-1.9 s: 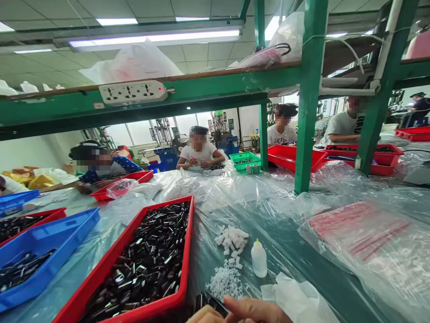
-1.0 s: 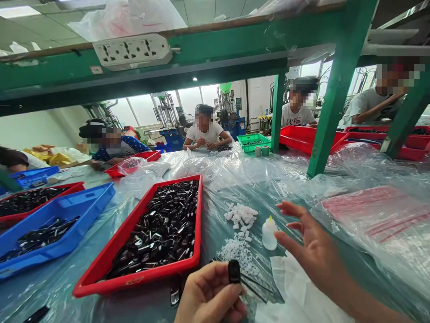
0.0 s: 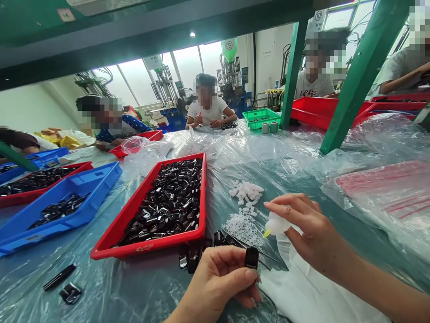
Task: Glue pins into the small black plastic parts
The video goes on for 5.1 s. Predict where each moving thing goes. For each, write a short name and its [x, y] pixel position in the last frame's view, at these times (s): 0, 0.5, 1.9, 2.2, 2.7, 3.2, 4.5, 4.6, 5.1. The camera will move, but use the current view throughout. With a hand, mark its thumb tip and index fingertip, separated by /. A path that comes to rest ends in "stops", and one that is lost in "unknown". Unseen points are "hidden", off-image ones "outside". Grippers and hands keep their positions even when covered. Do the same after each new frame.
small white glue bottle with yellow nozzle: [277, 223] [277, 225] [279, 239] [279, 239] [280, 240] [280, 240] [278, 239] [278, 240] [279, 243]
small black plastic part: [251, 259] [253, 263] [259, 271] [260, 272] [261, 273] [261, 273] [256, 274] stops
left hand: [264, 270]/[263, 271] [264, 273]/[260, 279] [261, 278]/[264, 278] [262, 279]/[266, 281] [262, 279]/[264, 279] [262, 280]/[265, 284] [268, 292]/[261, 265] [272, 294]/[260, 270] [275, 296]/[262, 280]
right hand: [290, 218]/[265, 208] [296, 220]/[265, 210] [294, 224]/[268, 222] stops

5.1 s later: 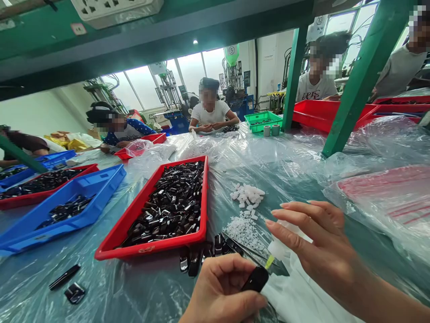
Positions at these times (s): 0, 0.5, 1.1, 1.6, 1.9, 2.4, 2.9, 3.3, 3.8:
small white glue bottle with yellow nozzle: [279, 247] [279, 249] [280, 249] [279, 249] [279, 249] [276, 238] [276, 219] stops
small black plastic part: [256, 281] [257, 282] [258, 283] [258, 283] [257, 283] [250, 274] [243, 265] [237, 256] [236, 255]
left hand: [274, 301]/[262, 284] [273, 303]/[262, 285] [273, 304]/[263, 286] [272, 303]/[262, 285] [273, 303]/[263, 286] [267, 287]/[254, 272] [259, 276]/[246, 264] [251, 262]/[239, 256] [251, 262]/[239, 255]
right hand: [293, 229]/[269, 228] [294, 232]/[270, 230] [291, 233]/[270, 230] [292, 233]/[269, 230] [292, 233]/[269, 230] [293, 222]/[266, 221] [273, 225]/[266, 209] [282, 216]/[289, 194] [254, 293]/[261, 316]

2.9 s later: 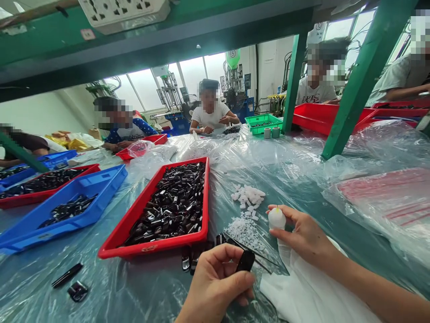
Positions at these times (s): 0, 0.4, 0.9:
small black plastic part: [245, 263] [239, 254] [238, 254]
left hand: [261, 274]/[248, 262] [252, 261]/[241, 255] [253, 260]/[241, 254]
right hand: [273, 225]/[267, 209] [282, 217]/[290, 195] [255, 291]/[263, 314]

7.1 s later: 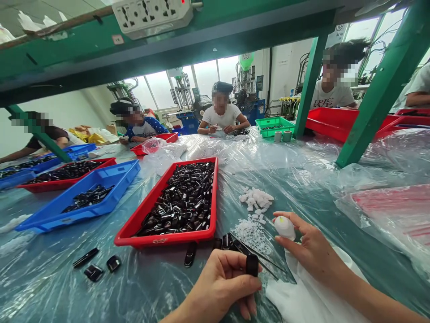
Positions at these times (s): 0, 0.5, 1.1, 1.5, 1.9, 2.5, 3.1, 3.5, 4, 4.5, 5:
small white glue bottle with yellow nozzle: [285, 228] [285, 242] [283, 251] [283, 254] [284, 257] [286, 258] [286, 260] [286, 254] [284, 254] [286, 256] [286, 257]
small black plastic part: [252, 266] [260, 281] [262, 285] [263, 285] [264, 288] [265, 289] [265, 289] [265, 281] [260, 282] [261, 284] [261, 285]
left hand: [266, 280]/[263, 278] [270, 300]/[268, 292] [272, 306]/[269, 299] [270, 304]/[268, 307] [271, 309]/[271, 308] [272, 312]/[273, 311] [272, 310]/[275, 315] [265, 282]/[276, 286] [272, 306]/[264, 277] [276, 309]/[265, 283] [277, 310]/[265, 283]
right hand: [279, 230]/[273, 217] [306, 232]/[274, 223] [302, 232]/[275, 230] [303, 236]/[276, 233] [301, 238]/[278, 236] [302, 241]/[278, 235] [304, 243]/[279, 237] [303, 234]/[280, 232] [302, 234]/[280, 230] [305, 237]/[281, 233] [307, 237]/[280, 233]

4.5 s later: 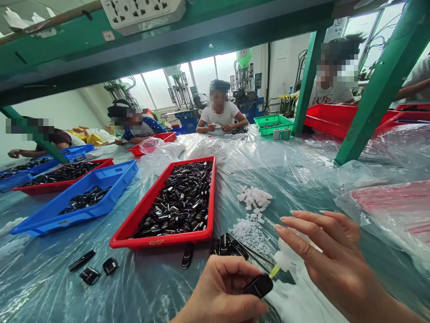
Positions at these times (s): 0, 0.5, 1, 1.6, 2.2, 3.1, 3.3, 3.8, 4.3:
small white glue bottle with yellow nozzle: [284, 257] [285, 259] [282, 256] [285, 224] stops
small black plastic part: [259, 286] [259, 288] [258, 285] [247, 271] [238, 261] [247, 272] [246, 271] [251, 276] [251, 277]
left hand: [274, 312]/[264, 285] [275, 314]/[263, 285] [272, 307]/[261, 283] [262, 285]/[251, 266] [257, 270]/[246, 261] [261, 285]/[252, 272] [261, 285]/[252, 271] [263, 290]/[256, 277] [267, 292]/[256, 279]
right hand: [304, 238]/[279, 234] [305, 237]/[279, 234] [301, 233]/[277, 232] [279, 230]/[274, 216] [272, 275]/[263, 292] [268, 269]/[267, 286] [266, 277]/[260, 292] [266, 262]/[263, 267] [274, 274]/[264, 250]

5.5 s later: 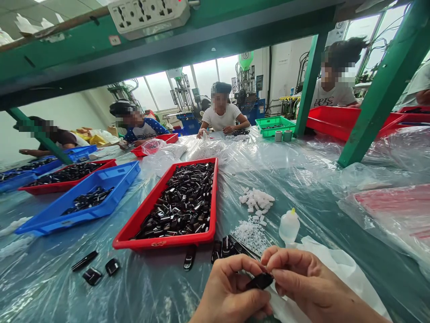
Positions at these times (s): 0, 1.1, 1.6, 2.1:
small black plastic part: [260, 282] [236, 302] [97, 282] [97, 282]
small black plastic part: [189, 258] [189, 258] [189, 258] [202, 257]
left hand: [277, 299]/[262, 280] [244, 313]/[242, 300] [135, 275]/[146, 264] [201, 274]/[212, 262]
right hand: [276, 275]/[271, 272] [265, 276]/[256, 269] [261, 293]/[255, 281] [262, 298]/[255, 285]

